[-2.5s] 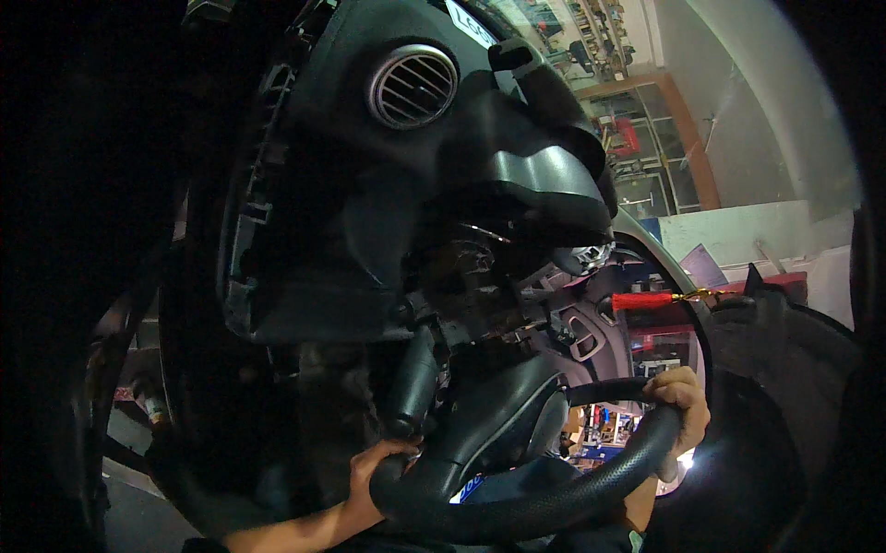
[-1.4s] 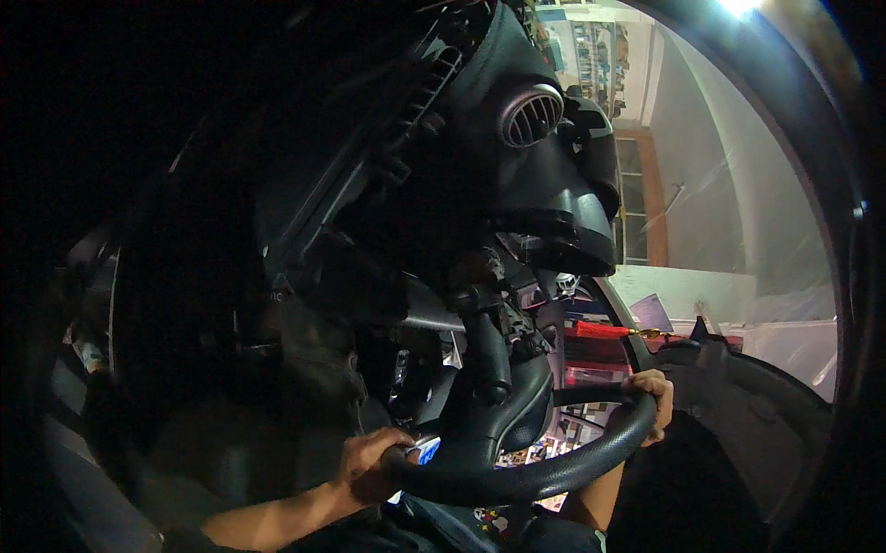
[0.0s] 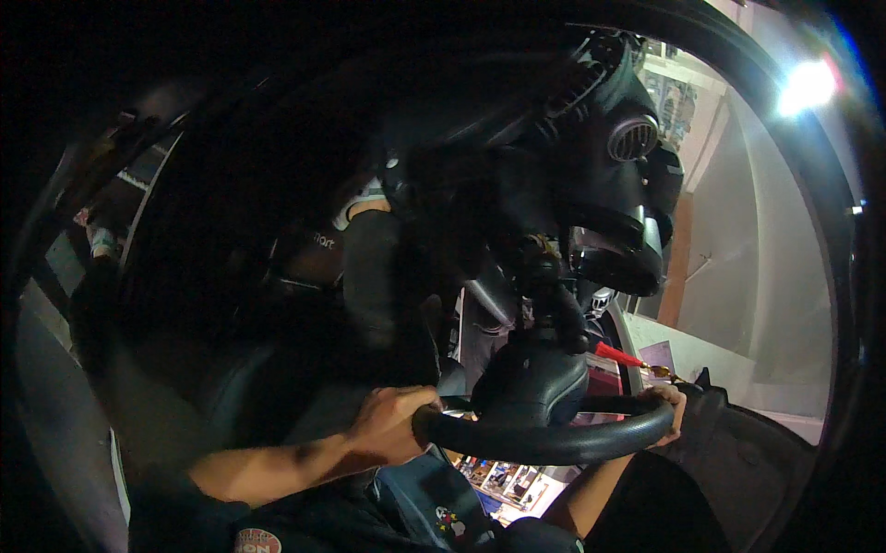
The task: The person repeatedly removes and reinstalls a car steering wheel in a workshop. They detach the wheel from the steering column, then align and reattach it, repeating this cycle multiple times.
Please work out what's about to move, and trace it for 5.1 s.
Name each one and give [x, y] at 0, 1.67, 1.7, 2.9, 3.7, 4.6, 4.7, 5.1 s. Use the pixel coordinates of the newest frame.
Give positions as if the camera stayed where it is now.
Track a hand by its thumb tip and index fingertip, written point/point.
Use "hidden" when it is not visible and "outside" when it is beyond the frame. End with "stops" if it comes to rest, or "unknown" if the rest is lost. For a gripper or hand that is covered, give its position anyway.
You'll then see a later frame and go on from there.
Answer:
black steering wheel: [540, 426] [533, 429] [535, 429] [536, 367] [538, 365] [531, 350] stops
left hand: [429, 429]/[437, 413] [431, 423]/[435, 407] [429, 421]/[435, 404] [517, 371]/[498, 367] [536, 365]/[515, 362] [544, 343]/[520, 330] [543, 343]/[521, 326] [548, 341]/[531, 316]
right hand: [673, 439]/[659, 396] [662, 452]/[653, 397] [659, 449]/[653, 395] [553, 369]/[546, 369] [551, 367]/[544, 364] [551, 354]/[547, 350] stops

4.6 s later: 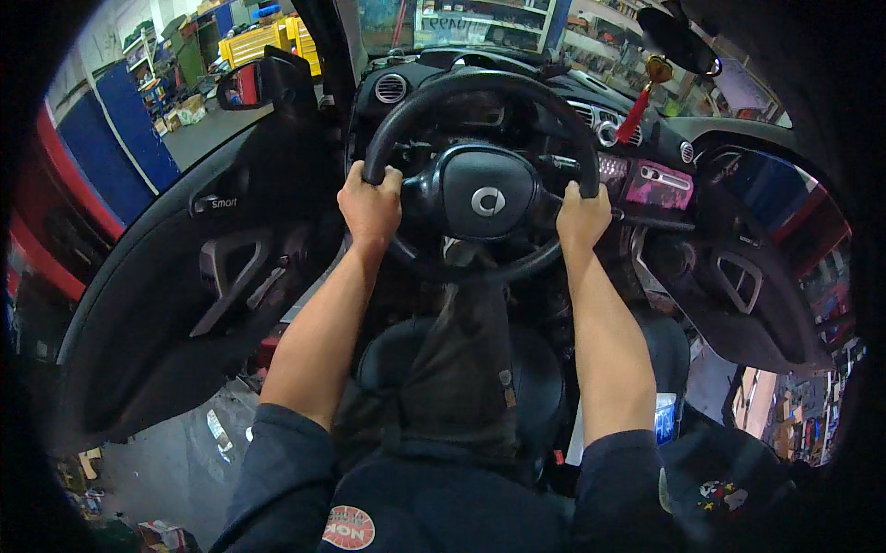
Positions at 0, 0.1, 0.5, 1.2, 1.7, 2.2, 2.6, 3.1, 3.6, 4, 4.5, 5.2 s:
black steering wheel: [485, 185] [484, 186] [486, 184] [488, 203] [499, 308] [469, 370] [464, 374] [498, 359] [474, 344] [466, 352] [478, 349] [472, 336]
left hand: [390, 168]/[381, 177] [391, 168]/[382, 176] [393, 165]/[383, 169] [388, 188]/[379, 199] [404, 324]/[381, 320] [389, 382]/[381, 356] [369, 377]/[364, 334] [412, 336]/[404, 318] [396, 322]/[387, 311] [397, 332]/[390, 323] [414, 332]/[412, 325] [443, 347]/[438, 311]
right hand: [574, 183]/[582, 188] [574, 183]/[581, 188] [576, 184]/[582, 189] [583, 202]/[589, 205] [610, 271]/[598, 268] [560, 354]/[576, 327] [567, 340]/[553, 338] [587, 342]/[588, 336] [560, 327]/[566, 329] [553, 333]/[561, 333] [564, 327]/[579, 322] [562, 327]/[572, 323]

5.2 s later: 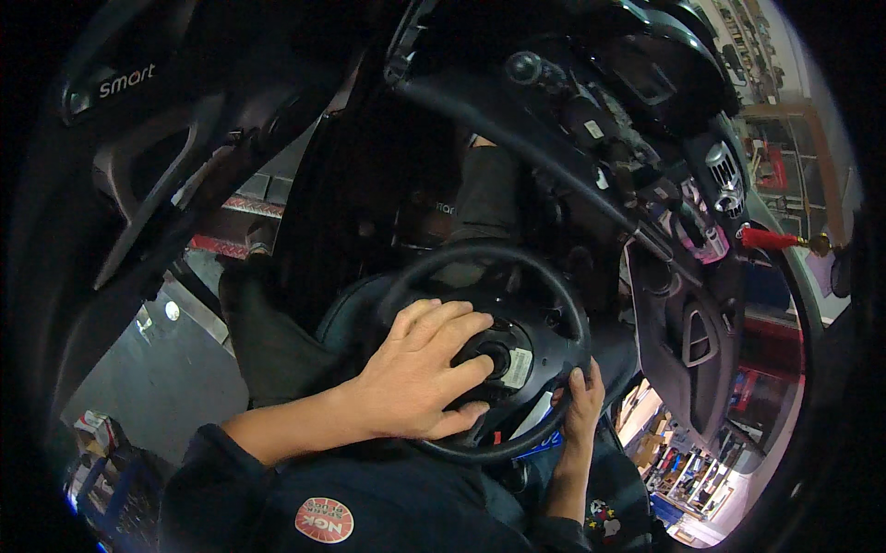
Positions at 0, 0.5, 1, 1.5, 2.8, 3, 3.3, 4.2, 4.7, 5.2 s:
black steering wheel: [487, 354] [483, 355] [485, 356] [484, 356] [486, 356] [488, 357] [487, 357] [463, 346] stops
left hand: [474, 409]/[486, 368] [503, 411]/[493, 375] [505, 410]/[504, 376] [504, 413]/[500, 377] [497, 413]/[502, 381] [498, 416]/[499, 379] [501, 418]/[499, 378] [459, 392]/[459, 359] [349, 340]/[344, 295] [361, 326]/[377, 291]
right hand: [575, 369]/[578, 352] [558, 365]/[556, 349] [553, 364]/[550, 348] [550, 364]/[545, 348] [546, 365]/[541, 347] [548, 366]/[542, 347] [548, 366]/[541, 347] [547, 365]/[541, 347] [545, 364]/[541, 347] [531, 368]/[557, 348]

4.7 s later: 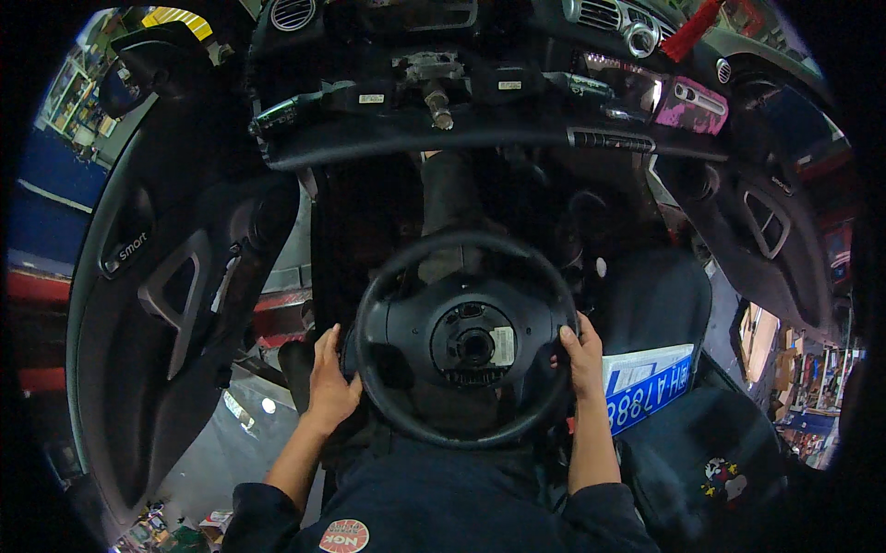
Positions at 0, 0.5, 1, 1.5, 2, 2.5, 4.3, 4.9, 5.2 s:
black steering wheel: [465, 337] [469, 335] [466, 335] [466, 323] [465, 189] [465, 162] [531, 214] [530, 194] [523, 194]
left hand: [360, 367]/[339, 330] [375, 354]/[369, 319] [361, 343]/[377, 319] [345, 320]/[331, 294] [295, 216]/[279, 222] [299, 198]/[284, 206] [320, 255]/[302, 217] [327, 250]/[300, 202] [324, 252]/[301, 205]
right hand: [563, 327]/[561, 312] [564, 338]/[581, 305] [560, 322]/[570, 300] [579, 311]/[598, 286] [638, 207]/[635, 225] [630, 180]/[627, 204] [655, 185]/[650, 179] [644, 183]/[642, 179] [640, 182]/[639, 176]

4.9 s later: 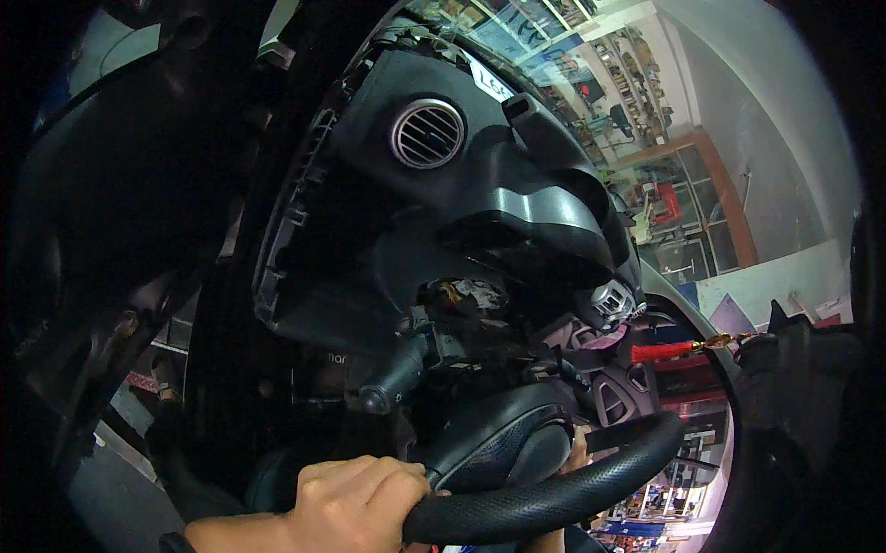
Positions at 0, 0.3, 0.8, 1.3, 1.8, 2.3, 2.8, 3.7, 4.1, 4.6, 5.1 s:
black steering wheel: [533, 467] [526, 463] [523, 466] [502, 436] [484, 437] [474, 442] [467, 442] [466, 444] [468, 441] [464, 437] [486, 429]
left hand: [419, 518]/[415, 490] [409, 516]/[409, 488] [408, 514]/[404, 490] [402, 484]/[385, 463] [345, 464]/[305, 427] [338, 487]/[290, 433] [320, 474]/[275, 418] [317, 470]/[268, 420] [327, 476]/[284, 435] [299, 468]/[245, 432] [353, 452]/[335, 444]
right hand: [572, 436]/[566, 423] [569, 433]/[565, 420] [557, 435]/[560, 423] [566, 418]/[561, 418] [548, 430]/[547, 427] [555, 433]/[555, 423] [557, 436]/[556, 424] [526, 440]/[553, 424] [524, 438]/[547, 425] [528, 440]/[543, 427] [555, 424]/[557, 421]

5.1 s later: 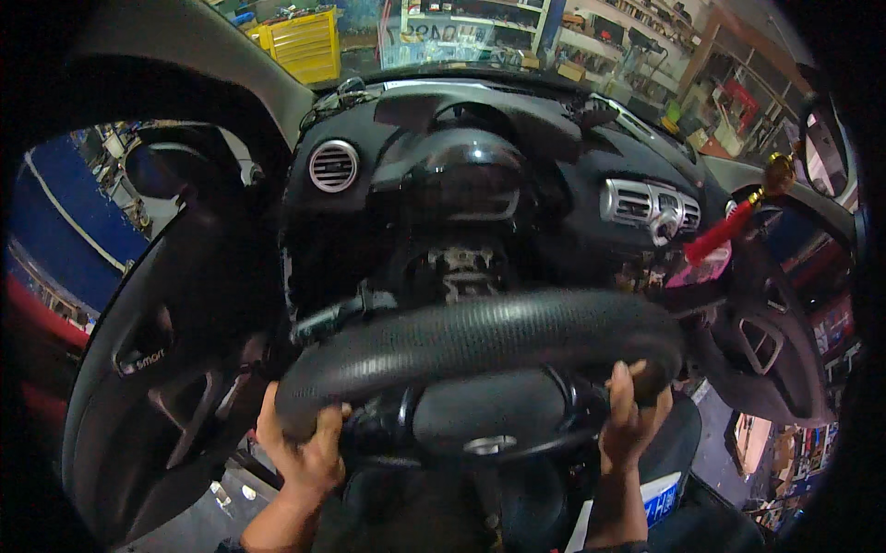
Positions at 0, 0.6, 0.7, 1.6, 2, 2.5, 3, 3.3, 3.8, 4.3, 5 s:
black steering wheel: [482, 390] [485, 383] [486, 382] [489, 357] [488, 352] [496, 348] [505, 345] [500, 352] [491, 365] [496, 354] [497, 341]
left hand: [328, 403]/[312, 395] [340, 359]/[321, 353] [352, 366]/[313, 338] [507, 242]/[462, 200] [492, 221]/[456, 199] [478, 209]/[457, 203] [483, 215]/[476, 194] [503, 254]/[469, 201] [362, 390]/[323, 363] [346, 347]/[330, 361] [357, 327]/[333, 332]
right hand: [616, 380]/[623, 377] [621, 352]/[629, 346] [619, 362]/[623, 354] [586, 387]/[541, 394] [586, 385]/[543, 394] [591, 382]/[547, 384] [596, 378]/[553, 371] [601, 384]/[557, 378] [638, 317]/[639, 307] [629, 313]/[629, 313] [627, 315]/[631, 303]

